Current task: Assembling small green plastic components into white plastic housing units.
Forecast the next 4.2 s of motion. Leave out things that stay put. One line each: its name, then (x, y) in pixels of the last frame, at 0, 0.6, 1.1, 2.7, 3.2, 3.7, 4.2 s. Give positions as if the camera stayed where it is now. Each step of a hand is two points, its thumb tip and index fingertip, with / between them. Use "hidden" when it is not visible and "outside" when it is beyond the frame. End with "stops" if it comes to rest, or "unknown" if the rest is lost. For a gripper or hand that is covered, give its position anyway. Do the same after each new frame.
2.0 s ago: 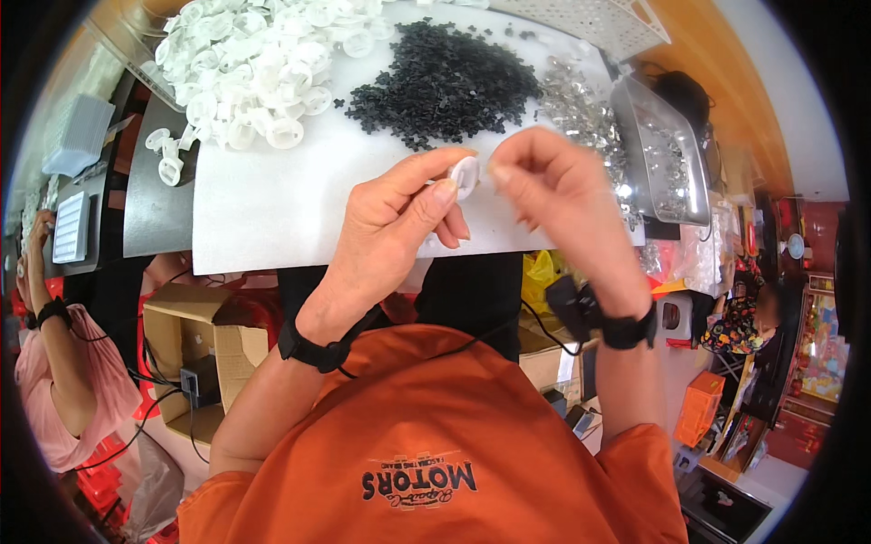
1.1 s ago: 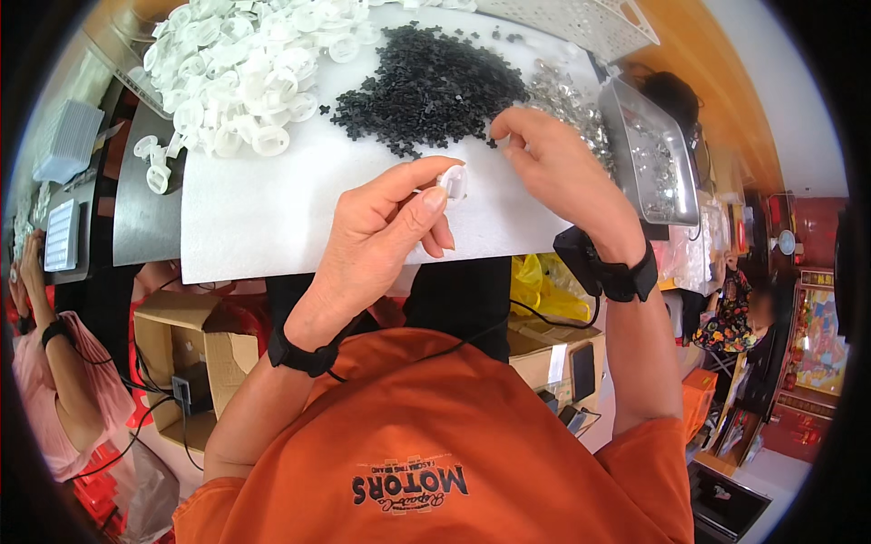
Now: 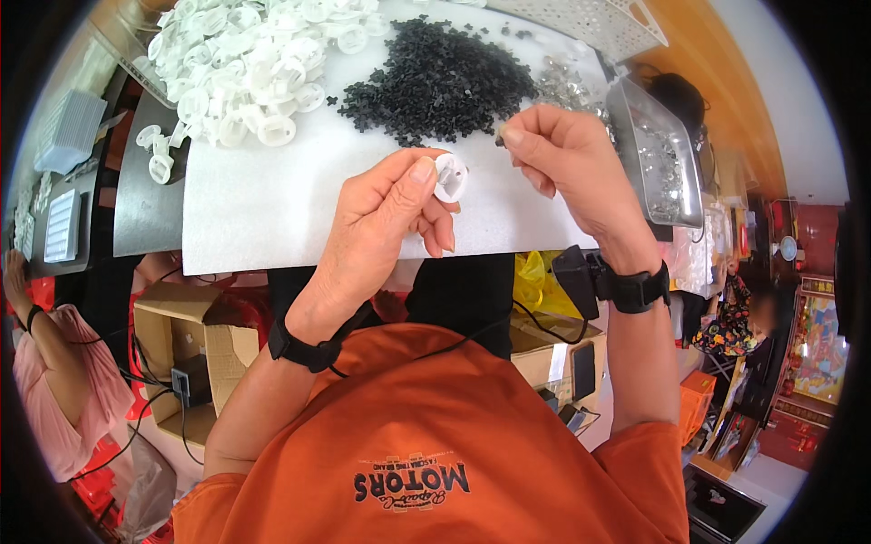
white round plastic housing: (449, 177) (446, 181) (441, 183) (450, 184) (459, 189) (460, 194) (465, 195)
small black plastic piece: (499, 139) (469, 162) (439, 170) hidden (455, 182) (456, 188) (463, 187)
left hand: (424, 162)/(460, 165) (413, 146)/(458, 180) (410, 137)/(442, 198) (423, 149)/(460, 179) (446, 182)/(474, 171) (451, 197)/(479, 181) (453, 195)/(478, 184)
right hand: (507, 134)/(510, 144) (480, 148)/(477, 163) (456, 165)/(468, 168) (455, 165)/(463, 166) (474, 181)/(488, 204) (474, 189)/(487, 212) (478, 192)/(488, 215)

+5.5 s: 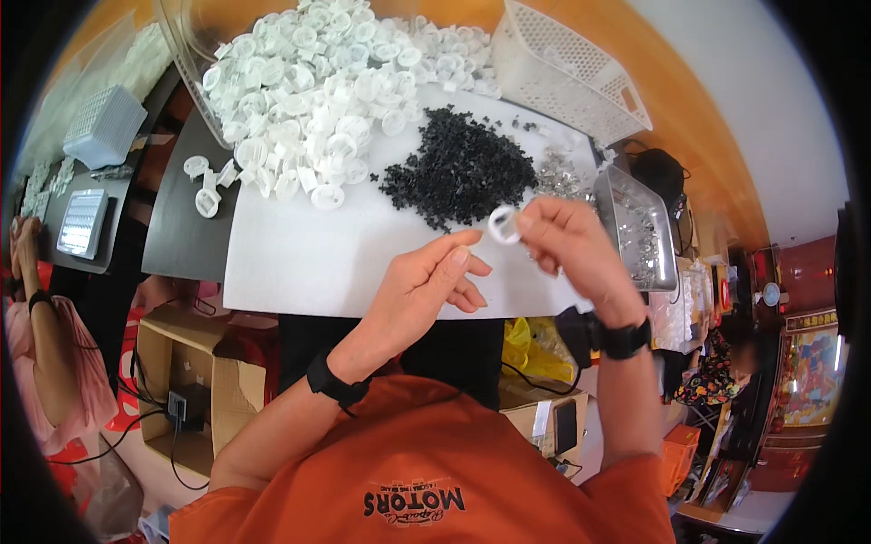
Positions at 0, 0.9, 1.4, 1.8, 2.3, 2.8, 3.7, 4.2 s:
white round plastic housing: (327, 197) (327, 197) (324, 199) (331, 195) (476, 227) (482, 264) stops
left hand: (464, 250)/(480, 243) (472, 271)/(488, 265) (480, 283)/(482, 297) (481, 282)/(482, 297) (461, 256)/(465, 213) (460, 251)/(476, 240) (468, 264)/(477, 251) (467, 263)/(479, 252)
right hand: (519, 215)/(527, 239) (409, 171)/(401, 156) (340, 191)/(364, 186) (352, 183)/(374, 184) (494, 228)/(505, 247) (496, 249)/(497, 268) (526, 234)/(525, 240) (549, 248)/(553, 243)

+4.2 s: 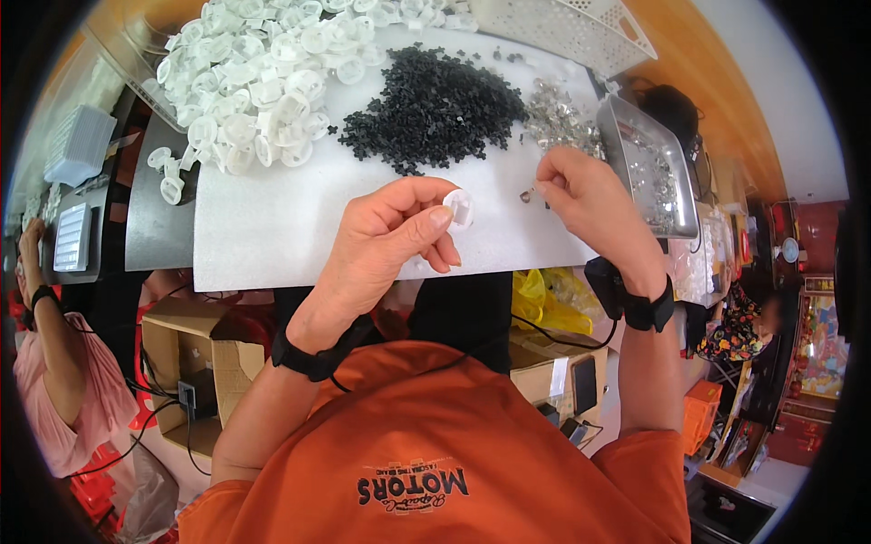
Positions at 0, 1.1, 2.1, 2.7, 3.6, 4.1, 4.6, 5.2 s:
small silver metal clip: (525, 196) (508, 207) (445, 218) (449, 209) (451, 214) hidden hidden hidden
left hand: (442, 210)/(460, 197) (428, 189)/(453, 186) (427, 192)/(453, 192) (436, 194)/(454, 191) (430, 195)/(453, 189) (437, 201)/(453, 188) (436, 208)/(448, 190) (442, 210)/(456, 198)
right hand: (548, 188)/(553, 183) (524, 207)/(527, 208) (463, 219)/(463, 219) (461, 212)/(463, 219) (462, 225)/(460, 218) (451, 213)/(452, 216) (453, 219)/(450, 224) (483, 204)/(479, 209)

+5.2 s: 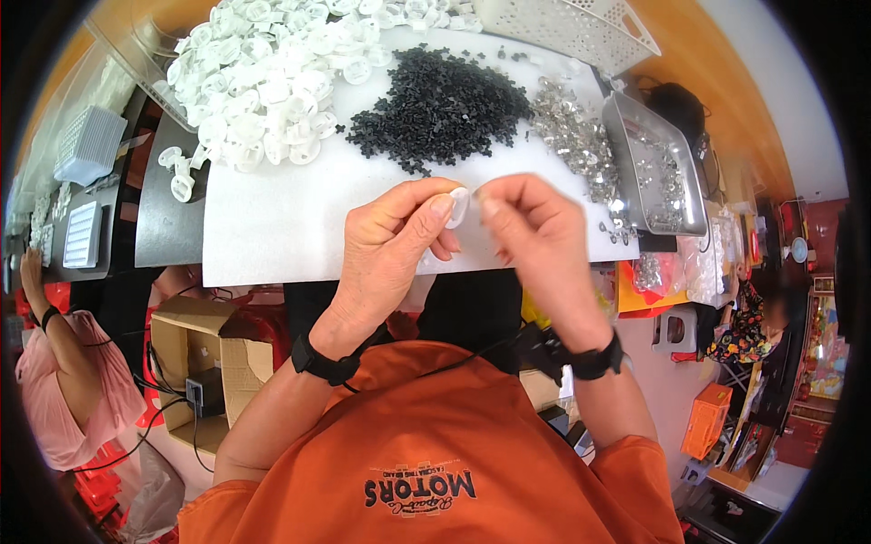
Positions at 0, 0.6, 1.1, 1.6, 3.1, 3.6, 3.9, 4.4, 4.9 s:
small black plastic piece: hidden (491, 163) (489, 170) hidden hidden hidden hidden (456, 187) (455, 186)
left hand: (448, 204)/(462, 193) (441, 197)/(461, 195) (427, 177)/(454, 179) (420, 177)/(458, 184) (436, 165)/(456, 217) (437, 167)/(454, 223) stops
right hand: (488, 199)/(485, 204) (513, 165)/(509, 156) (496, 175)/(505, 168) (491, 178)/(498, 177) (478, 190)/(490, 187) (474, 195)/(486, 188) (460, 190)/(479, 192) (470, 193)/(479, 188) (473, 194)/(478, 189)

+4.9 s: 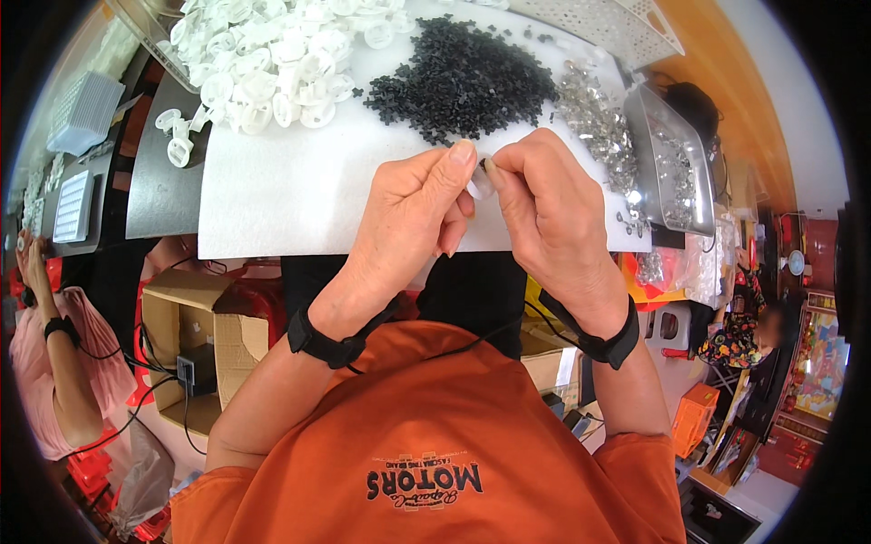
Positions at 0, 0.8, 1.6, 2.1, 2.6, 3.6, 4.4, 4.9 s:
white round plastic housing: (479, 180) (480, 177) (481, 178) (482, 176) (484, 180) (484, 198) stops
small black plastic piece: (483, 163) (486, 164) (489, 167) (491, 169) (492, 169) hidden hidden (485, 188)
left hand: (464, 139)/(473, 202) (467, 141)/(475, 203) (470, 140)/(478, 201) (471, 143)/(480, 195) (479, 147)/(478, 202) (485, 163)/(469, 224) (479, 169)/(499, 171) (479, 182)/(498, 181)
right hand: (501, 173)/(509, 168) (501, 171)/(513, 169) (496, 176)/(512, 170) (503, 181)/(518, 178) (506, 178)/(521, 182) (500, 187)/(510, 188) (492, 184)/(500, 189) (499, 196)/(505, 204)

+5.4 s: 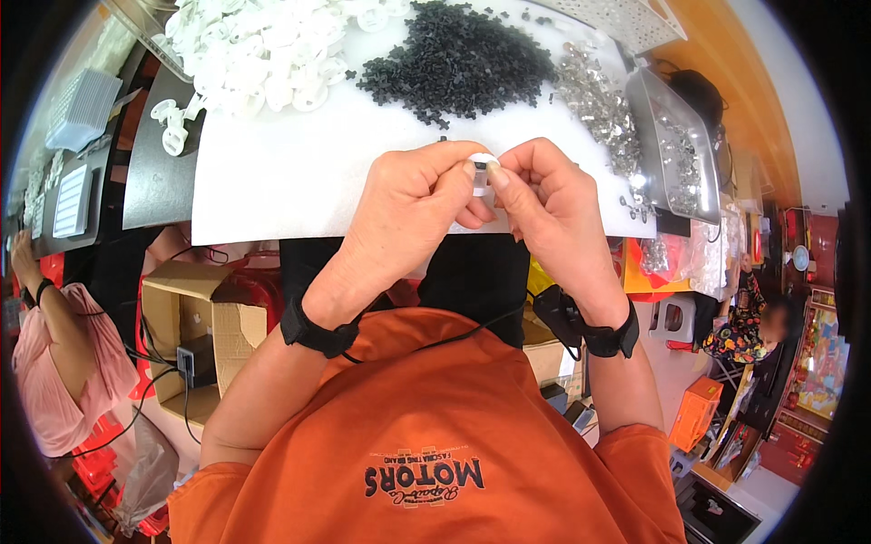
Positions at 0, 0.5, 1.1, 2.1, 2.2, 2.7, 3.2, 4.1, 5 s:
white round plastic housing: (482, 174) (483, 171) (482, 170) (482, 152) (483, 153) (484, 153) (481, 152) (479, 151) (469, 148)
small black plastic piece: (480, 166) (481, 163) (481, 165) hidden hidden hidden hidden (477, 139) (468, 139)
left hand: (469, 167)/(495, 167) (473, 166)/(493, 160) (470, 169)/(493, 166) (472, 152)/(494, 134) (471, 153)/(492, 132) (472, 152)/(488, 131) (470, 151)/(483, 130) (467, 147)/(481, 132) (453, 142)/(476, 128)
right hand: (495, 174)/(503, 183) (495, 173)/(503, 177) (489, 175)/(495, 178) (496, 162)/(506, 161) (497, 163)/(507, 159) (499, 160)/(506, 161) (491, 155)/(498, 159) (488, 146)/(495, 147) (487, 150)/(491, 149)

